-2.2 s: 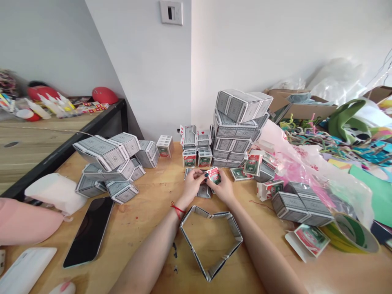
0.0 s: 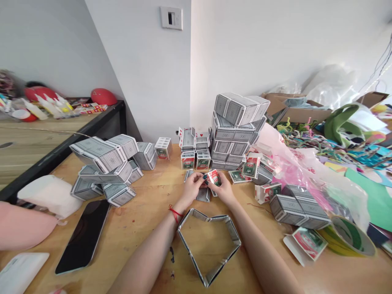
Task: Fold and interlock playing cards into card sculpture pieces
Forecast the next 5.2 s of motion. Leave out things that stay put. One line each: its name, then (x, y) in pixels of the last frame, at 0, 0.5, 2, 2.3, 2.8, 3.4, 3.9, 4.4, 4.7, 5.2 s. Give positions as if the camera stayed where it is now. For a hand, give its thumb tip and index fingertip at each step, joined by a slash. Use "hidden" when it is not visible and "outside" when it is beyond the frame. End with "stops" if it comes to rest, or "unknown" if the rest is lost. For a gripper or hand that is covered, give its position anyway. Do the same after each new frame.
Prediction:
red and green playing card box: (213, 178) (215, 180) (217, 187) (215, 185) stops
left hand: (206, 177)/(205, 179) (207, 177)/(205, 180) (211, 181)/(206, 187) (209, 181)/(204, 186) (209, 180)/(208, 185) (208, 179)/(207, 183) (208, 179)/(207, 184) (207, 180)/(206, 184) (205, 180)/(205, 185) (207, 183)/(204, 188)
right hand: (209, 183)/(212, 173) (212, 182)/(213, 173) (212, 187)/(207, 176) (208, 189)/(206, 174) (213, 187)/(208, 173) (215, 189)/(211, 174) (216, 187)/(211, 175) (218, 186)/(213, 176) (218, 180)/(216, 175) (219, 174)/(217, 174)

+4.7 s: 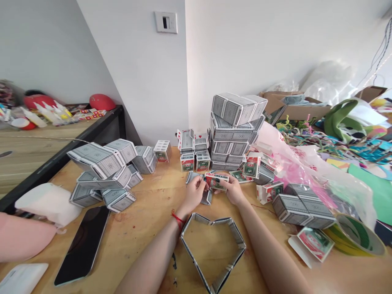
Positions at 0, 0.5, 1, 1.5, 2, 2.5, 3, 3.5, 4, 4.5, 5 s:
left hand: (206, 181)/(205, 187) (207, 185)/(205, 190) (209, 183)/(203, 191) (206, 184)/(203, 191) (203, 187)/(202, 189) (203, 184)/(202, 189) (203, 186)/(205, 191) (206, 185)/(206, 193) (203, 182)/(201, 178) (200, 183)/(202, 181) (199, 183)/(203, 182)

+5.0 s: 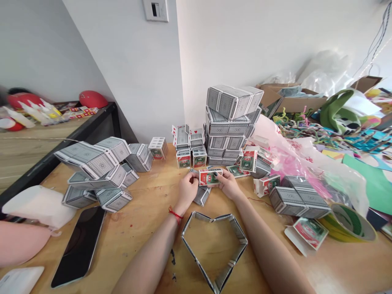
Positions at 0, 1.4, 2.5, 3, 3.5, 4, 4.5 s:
black smartphone: (78, 246) (78, 246) (78, 246) (78, 246) (81, 239) (85, 241) (85, 242)
left hand: (195, 180)/(200, 178) (205, 188)/(209, 194) (198, 177)/(200, 173) (196, 178)/(200, 180) (109, 236)/(99, 223) (99, 246)/(71, 238) unknown

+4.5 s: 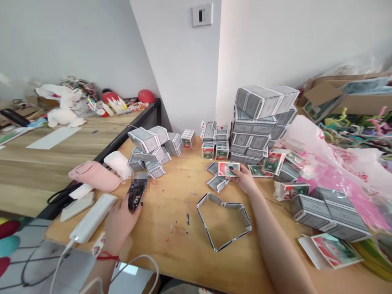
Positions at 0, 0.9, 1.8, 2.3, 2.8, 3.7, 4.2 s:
red and green playing card box: (228, 169) (229, 170) (230, 169) (227, 169) (228, 169) (236, 167) (237, 168)
right hand: (232, 170)/(233, 165) (232, 170)/(233, 165) (234, 170)/(234, 167) (233, 169)/(233, 166) (234, 171)/(234, 165) (241, 170)/(244, 165) (242, 170)/(245, 165)

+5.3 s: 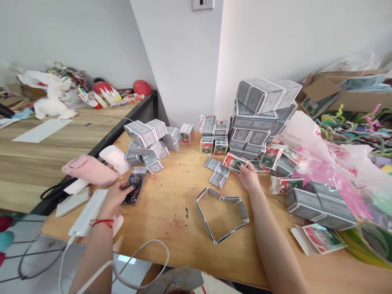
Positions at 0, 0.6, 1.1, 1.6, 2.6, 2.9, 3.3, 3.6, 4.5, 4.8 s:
left hand: (134, 187)/(132, 183) (165, 175)/(158, 169) (147, 179)/(131, 179) (151, 181)/(134, 176) (225, 168)/(223, 171) (226, 173)/(222, 173) (212, 171)/(215, 171) (203, 180)/(208, 170) (161, 186)/(157, 193) (164, 186)/(160, 192)
right hand: (240, 165)/(243, 161) (240, 166)/(241, 161) (239, 165)/(241, 161) (237, 167)/(240, 163) (235, 168)/(235, 162) (235, 168)/(235, 163) (240, 167)/(246, 166) stops

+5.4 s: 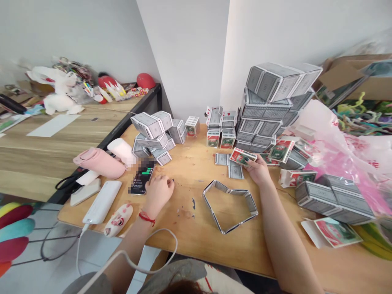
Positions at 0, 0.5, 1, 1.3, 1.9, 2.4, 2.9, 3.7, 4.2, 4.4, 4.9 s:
left hand: (172, 182)/(169, 183) (202, 168)/(205, 169) (220, 161)/(226, 153) (230, 159)/(232, 147) (234, 157)/(233, 154) (235, 157)/(237, 156) (233, 158)/(236, 156) (161, 178)/(163, 178) unknown

